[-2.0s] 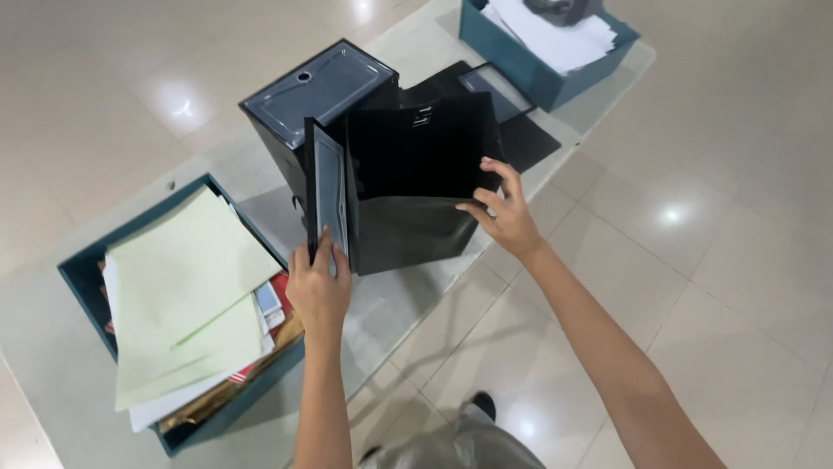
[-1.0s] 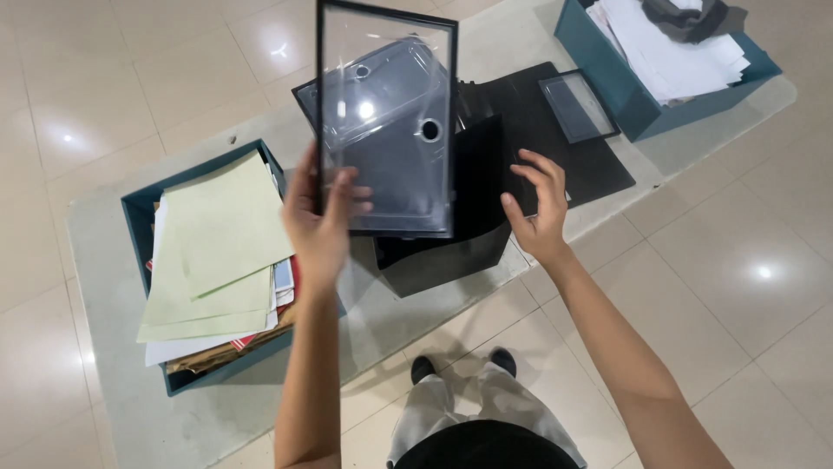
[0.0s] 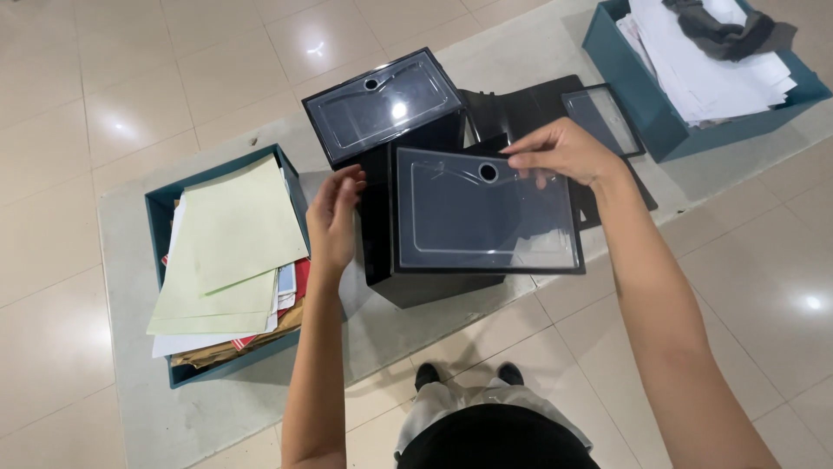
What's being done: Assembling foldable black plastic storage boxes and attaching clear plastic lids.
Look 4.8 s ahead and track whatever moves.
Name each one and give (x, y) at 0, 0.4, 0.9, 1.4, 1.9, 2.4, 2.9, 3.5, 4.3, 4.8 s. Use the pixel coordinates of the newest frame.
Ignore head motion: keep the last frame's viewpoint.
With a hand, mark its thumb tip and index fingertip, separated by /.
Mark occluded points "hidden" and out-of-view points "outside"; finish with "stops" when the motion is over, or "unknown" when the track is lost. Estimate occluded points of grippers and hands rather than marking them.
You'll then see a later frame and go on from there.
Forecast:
clear plastic lid with black frame: (485, 211) (445, 203) (445, 204) (447, 192) (444, 195) (443, 196) (452, 197) (454, 196) (460, 196) (455, 202)
foldable black plastic box: (432, 241) (432, 237) (434, 241) (445, 243) (435, 240) (434, 239) (438, 242) (446, 245) (454, 246) (447, 249)
left hand: (349, 183)/(354, 167) (364, 187)/(379, 184) (363, 189)/(372, 182) (366, 186)/(381, 184) (372, 203)/(373, 182) (373, 199)/(376, 182) (367, 196)/(376, 180) (365, 199)/(378, 185) (369, 202)/(377, 188) (373, 200)/(380, 183)
right hand: (513, 162)/(505, 155) (451, 153)/(453, 145) (422, 209)/(408, 137) (428, 268)/(373, 155) (428, 262)/(380, 161) (430, 271)/(370, 183) (447, 272)/(372, 188) (449, 271)/(378, 189) stops

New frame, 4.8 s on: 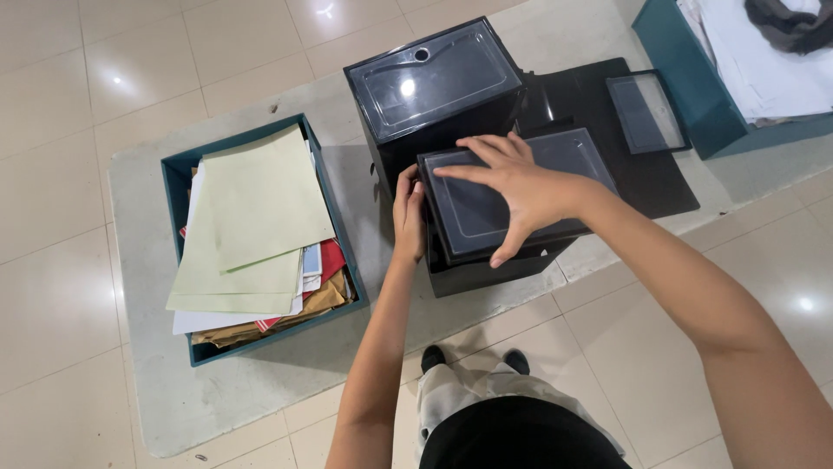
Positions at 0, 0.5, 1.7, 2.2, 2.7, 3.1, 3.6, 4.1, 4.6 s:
clear plastic lid with black frame: (515, 194) (516, 188) (518, 183) (519, 179) (523, 177) (531, 180) (535, 183) (530, 183) (528, 182)
left hand: (418, 184)/(424, 167) (415, 185)/(419, 165) (477, 277)/(421, 223) (444, 243)/(417, 198) (447, 241)/(419, 197) (458, 237)/(423, 196) (484, 242)/(425, 193) (444, 243)/(424, 189) (420, 159)/(429, 144)
right hand: (503, 269)/(437, 173) (502, 266)/(430, 181) (495, 260)/(431, 172) (495, 257)/(435, 170) (491, 254)/(435, 165) (492, 256)/(443, 163) (487, 257)/(448, 161) (494, 257)/(446, 160) (495, 259)/(441, 168)

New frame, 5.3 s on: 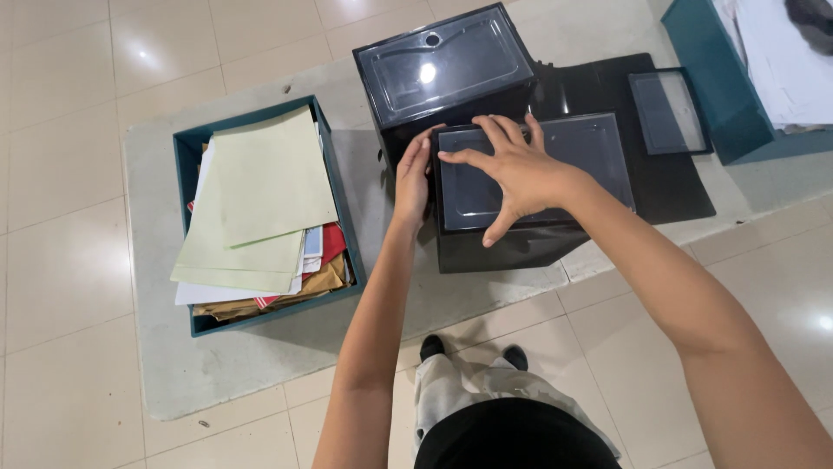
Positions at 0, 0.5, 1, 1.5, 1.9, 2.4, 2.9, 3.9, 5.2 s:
left hand: (424, 139)/(442, 127) (424, 147)/(440, 139) (422, 159)/(438, 146) (426, 153)/(429, 135) (427, 155)/(435, 138) (423, 150)/(437, 141) (424, 153)/(438, 144) (427, 151)/(440, 142) (481, 239)/(436, 187)
right hand: (495, 252)/(445, 159) (494, 252)/(446, 159) (493, 253)/(444, 159) (494, 252)/(444, 160) (495, 252)/(443, 162) (505, 255)/(448, 172) (499, 249)/(448, 164) (498, 253)/(446, 166) (513, 249)/(456, 165)

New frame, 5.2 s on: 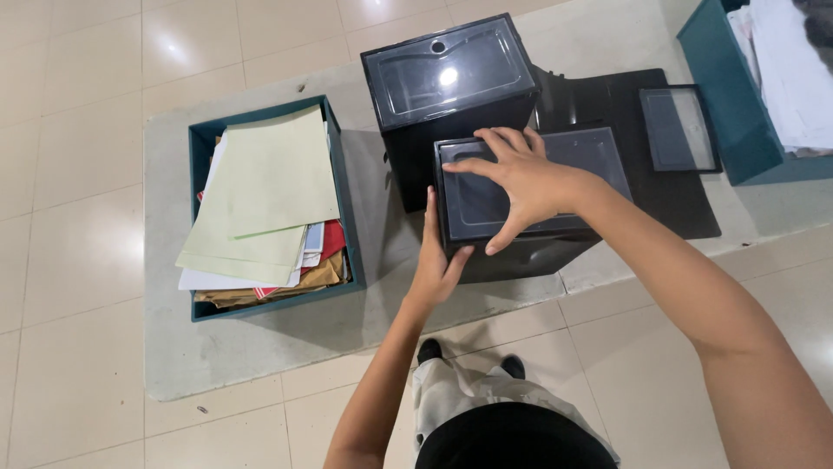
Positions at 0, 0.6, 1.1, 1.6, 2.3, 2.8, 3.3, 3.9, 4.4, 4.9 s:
clear plastic lid with black frame: (531, 184) (536, 181) (531, 179) (532, 175) (531, 173) (535, 172) (538, 173) (542, 177) (543, 167) (534, 169)
right hand: (501, 259)/(449, 172) (504, 252)/(450, 165) (511, 252)/(445, 168) (512, 245)/(446, 160) (506, 247)/(444, 159) (515, 247)/(447, 161) (517, 250)/(447, 164) (503, 248)/(455, 154) (515, 242)/(454, 149) (513, 245)/(445, 156)

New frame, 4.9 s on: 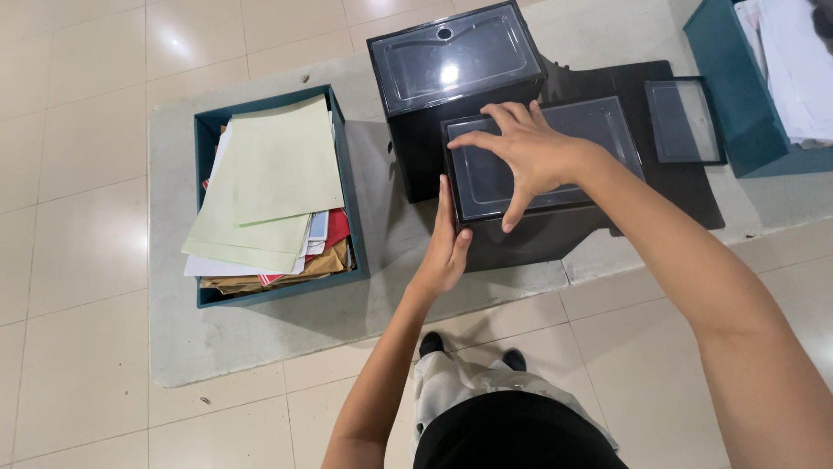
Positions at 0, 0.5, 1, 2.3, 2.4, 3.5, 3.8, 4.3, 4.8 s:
foldable black plastic box: (527, 221) (527, 222) (521, 216) (510, 211) (511, 212) (509, 212) (508, 203) (519, 211) (523, 215)
left hand: (470, 228)/(443, 180) (469, 233)/(442, 178) (475, 222)/(435, 168) (441, 137)/(459, 138) (444, 137)/(461, 139) (438, 135)/(450, 120) (481, 242)/(447, 171) (470, 225)/(468, 194) (467, 224)/(467, 202)
right hand: (518, 235)/(451, 146) (518, 237)/(450, 148) (510, 230)/(452, 149) (508, 232)/(468, 126) (511, 234)/(467, 129) (517, 237)/(462, 135) (518, 239)/(461, 137) (514, 236)/(454, 158) (578, 229)/(563, 166)

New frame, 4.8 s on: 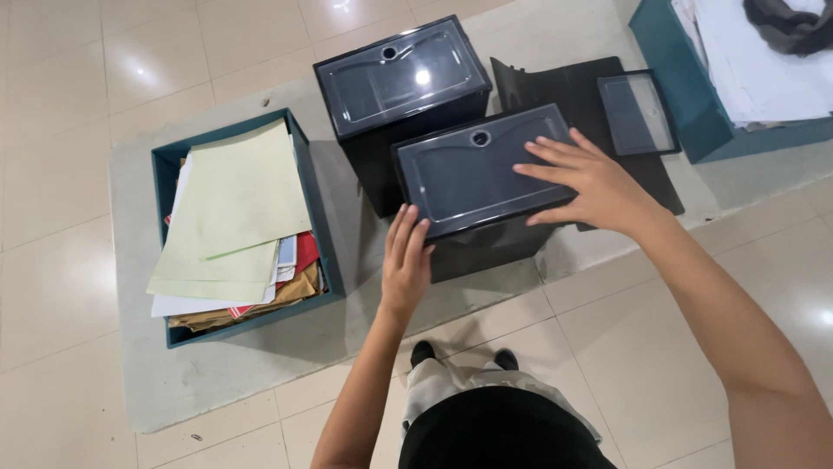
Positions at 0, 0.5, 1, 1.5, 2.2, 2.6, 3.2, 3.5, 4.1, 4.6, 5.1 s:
clear plastic lid with black frame: (485, 172) (498, 170) (483, 164) (486, 166) (495, 169) (488, 161) (490, 158) (489, 163) (496, 154) stops
foldable black plastic box: (482, 228) (499, 226) (494, 225) (491, 226) (500, 226) stops
left hand: (429, 241)/(425, 221) (438, 240)/(422, 217) (428, 235)/(418, 215) (425, 239)/(415, 219) (425, 238)/(419, 220) (424, 236)/(422, 218) (423, 235)/(428, 217) (452, 239)/(438, 214) (552, 199)/(578, 158) (550, 201)/(578, 162) (545, 197)/(571, 157)
right hand: (535, 236)/(514, 177) (546, 220)/(565, 216) (532, 226)/(550, 204) (552, 216)/(571, 196) (533, 226)/(597, 143) (549, 200)/(554, 186) (556, 202)/(557, 191) (563, 201)/(561, 187) (568, 190)/(562, 178) (565, 193)/(562, 183) (567, 193)/(571, 161)

